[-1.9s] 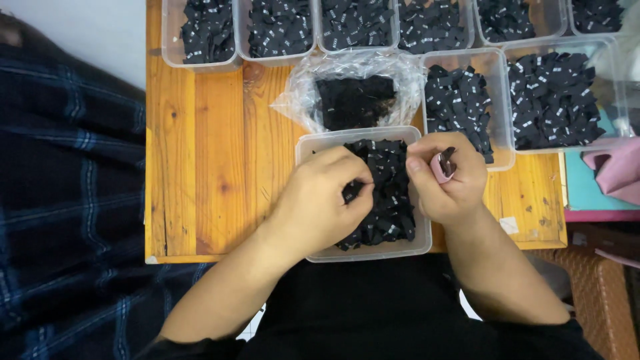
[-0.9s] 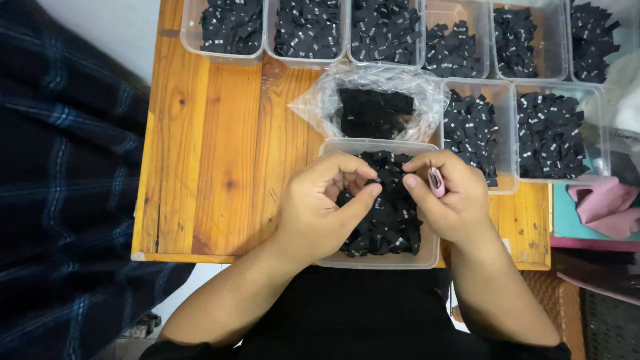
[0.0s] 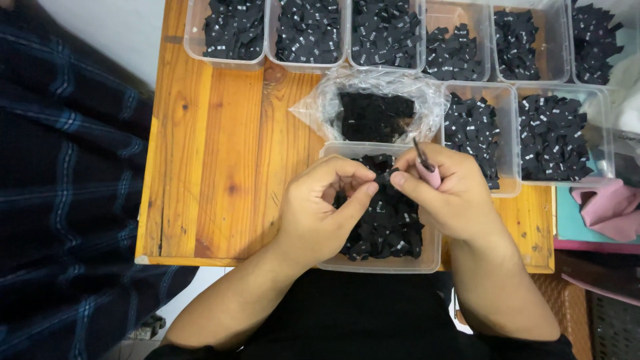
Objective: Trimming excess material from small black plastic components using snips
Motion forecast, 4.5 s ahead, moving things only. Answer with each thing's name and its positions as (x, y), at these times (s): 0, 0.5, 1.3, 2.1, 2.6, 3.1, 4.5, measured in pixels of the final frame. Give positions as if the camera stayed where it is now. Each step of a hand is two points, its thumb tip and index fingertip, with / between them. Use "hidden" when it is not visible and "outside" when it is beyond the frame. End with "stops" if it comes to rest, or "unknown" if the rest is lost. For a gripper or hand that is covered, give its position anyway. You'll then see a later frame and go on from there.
small black printed label: (383, 178) (383, 179) (384, 178) (380, 169) (375, 169) (382, 179) (365, 46)
left hand: (375, 182)/(374, 176) (380, 183)/(379, 170) (382, 180)/(382, 176) (370, 171)/(373, 162) (362, 167)/(371, 158) (381, 183)/(381, 165) (368, 51)/(375, 34)
right hand: (393, 176)/(394, 174) (388, 177)/(388, 175) (386, 178)/(386, 178) (394, 164)/(389, 160) (388, 166)/(384, 163) (387, 178)/(387, 177) (408, 164)/(402, 151)

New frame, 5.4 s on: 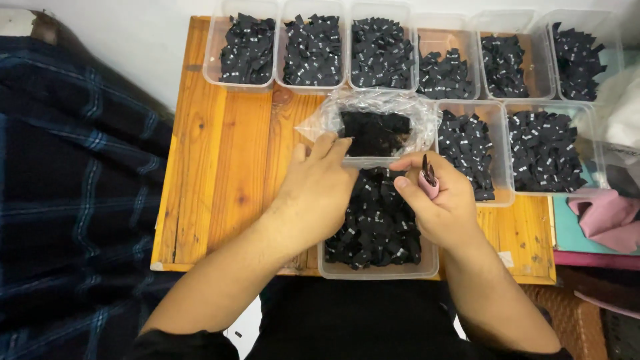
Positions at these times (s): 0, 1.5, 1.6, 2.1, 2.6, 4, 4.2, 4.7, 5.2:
pink-handled thread snips: (428, 180) (428, 182) (432, 181) (440, 181) (378, 219) (404, 207) (402, 211) (425, 191) (428, 192)
small black printed label: hidden hidden hidden (337, 196) (324, 170) (363, 197) (370, 202) (384, 197) (385, 198)
left hand: (337, 192)/(349, 179) (370, 222)/(369, 222) (376, 219)/(377, 219) (356, 187)/(367, 183) (326, 170)/(342, 154) (353, 197)/(376, 160) (362, 200)/(384, 161) (375, 197)/(385, 189) (373, 201)/(382, 189)
right hand: (400, 179)/(397, 167) (402, 181)/(400, 172) (402, 177)/(398, 167) (416, 176)/(403, 172) (382, 238)/(387, 221) (376, 208)/(376, 189) (379, 210)/(377, 198) (392, 198)/(393, 191) (392, 197)/(393, 191)

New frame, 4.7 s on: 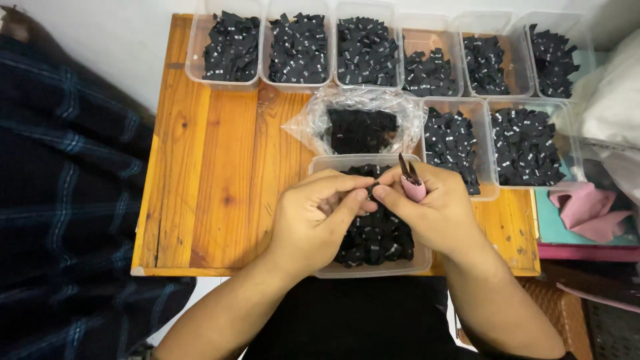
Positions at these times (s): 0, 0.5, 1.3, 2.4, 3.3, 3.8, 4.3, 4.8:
pink-handled thread snips: (412, 183) (415, 185) (424, 100) (413, 151) (403, 151) (395, 146) (378, 163) (387, 167)
small black printed label: (372, 190) (373, 191) hidden (367, 148) (351, 143) (356, 131) (348, 143) (349, 142)
left hand: (363, 189)/(372, 180) (361, 194)/(370, 182) (324, 147)/(322, 136) (363, 150)/(364, 140) (348, 146)/(348, 141) (353, 132)/(356, 126) (347, 142)/(350, 140) (349, 140)/(353, 139)
right hand: (379, 191)/(381, 184) (380, 191)/(381, 184) (392, 111)/(390, 121) (371, 150)/(374, 140) (366, 150)/(367, 145) (399, 146)/(378, 139) (376, 165)/(368, 156) (379, 167)/(377, 155)

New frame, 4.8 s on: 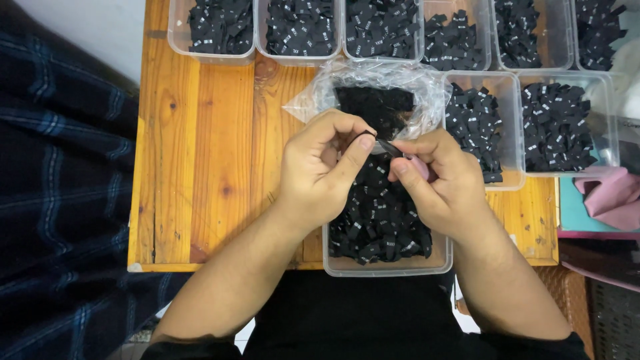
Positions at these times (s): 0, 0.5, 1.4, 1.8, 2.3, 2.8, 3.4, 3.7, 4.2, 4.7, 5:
pink-handled thread snips: (408, 160) (408, 158) (407, 157) (408, 156) (408, 156) (409, 149) (428, 107) (449, 118) (478, 109) (413, 110) (434, 17)
small black printed label: (368, 135) (370, 136) (370, 136) (371, 135) (371, 135) (360, 128) (337, 115) (338, 116) (347, 109) (369, 124) hidden
left hand: (369, 132)/(373, 131) (374, 135)/(376, 133) (373, 134)/(376, 134) (373, 135)/(374, 136) (373, 136)/(375, 134) (360, 129)/(366, 122) (338, 121)/(339, 116) (339, 120)/(342, 118) (346, 119)/(347, 100) (359, 135)/(351, 95) (346, 121)/(347, 101)
right hand: (399, 160)/(397, 145) (399, 158)/(400, 142) (399, 156)/(400, 142) (398, 154)/(398, 141) (397, 153)/(397, 143) (402, 148)/(402, 138) (432, 114)/(445, 102) (447, 125)/(461, 114) (453, 123)/(465, 93) (378, 122)/(383, 128) (411, 31)/(416, 41)

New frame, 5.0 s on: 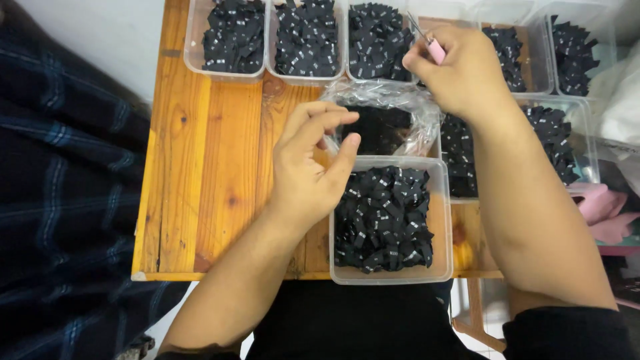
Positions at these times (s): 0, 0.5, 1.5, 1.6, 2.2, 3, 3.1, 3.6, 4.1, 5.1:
pink-handled thread snips: (431, 45) (426, 39) (397, 205) (394, 213) (388, 227) (455, 191) (461, 192) (472, 196) (469, 185) (465, 180)
small black printed label: hidden hidden hidden hidden hidden (409, 192) (415, 190) (421, 190) (418, 187) (416, 176)
left hand: (354, 135)/(356, 117) (355, 135)/(357, 122) (343, 130)/(351, 119) (340, 129)/(350, 118) (338, 129)/(347, 119) (381, 232)/(373, 264) (395, 246)/(392, 278) (415, 196)/(418, 183) (416, 191)/(412, 200) (411, 178)/(417, 171)
right hand: (410, 57)/(415, 66) (413, 46)/(404, 33) (400, 213)/(385, 199) (403, 218)/(406, 214) (398, 237)/(407, 227) (406, 202)/(408, 172) (410, 202)/(414, 179) (415, 206)/(429, 186) (415, 196)/(423, 181) (424, 175)/(416, 170)

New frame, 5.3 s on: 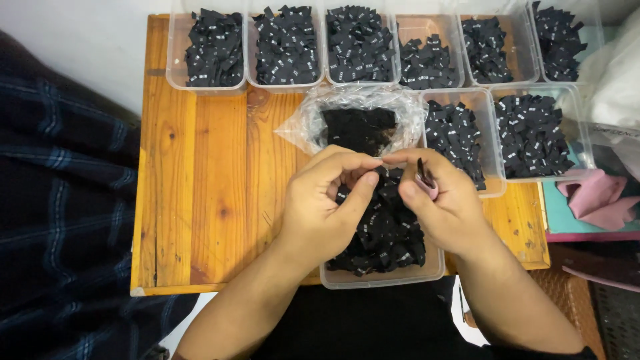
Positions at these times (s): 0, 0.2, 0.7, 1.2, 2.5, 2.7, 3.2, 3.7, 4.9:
pink-handled thread snips: (426, 181) (413, 176) (391, 175) (387, 176) (383, 182) (382, 182) (391, 181) (396, 165) (381, 55)
small black printed label: (380, 171) (371, 167) (368, 161) (371, 165) (372, 180) (371, 179) (365, 176) (362, 173) hidden
left hand: (373, 173)/(380, 166) (365, 167)/(369, 159) (364, 163)/(367, 155) (369, 166)/(375, 163) (371, 173)/(376, 172) (369, 174)/(377, 166) (362, 172)/(368, 154) (360, 172)/(356, 146) (326, 135)/(335, 110)
right hand: (407, 183)/(390, 160) (422, 178)/(386, 175) (393, 174)/(373, 181) (387, 177)/(375, 183) (383, 181)/(373, 190) (382, 179)/(372, 191) (386, 183)/(377, 189) (370, 174)/(369, 166) (368, 61)/(372, 25)

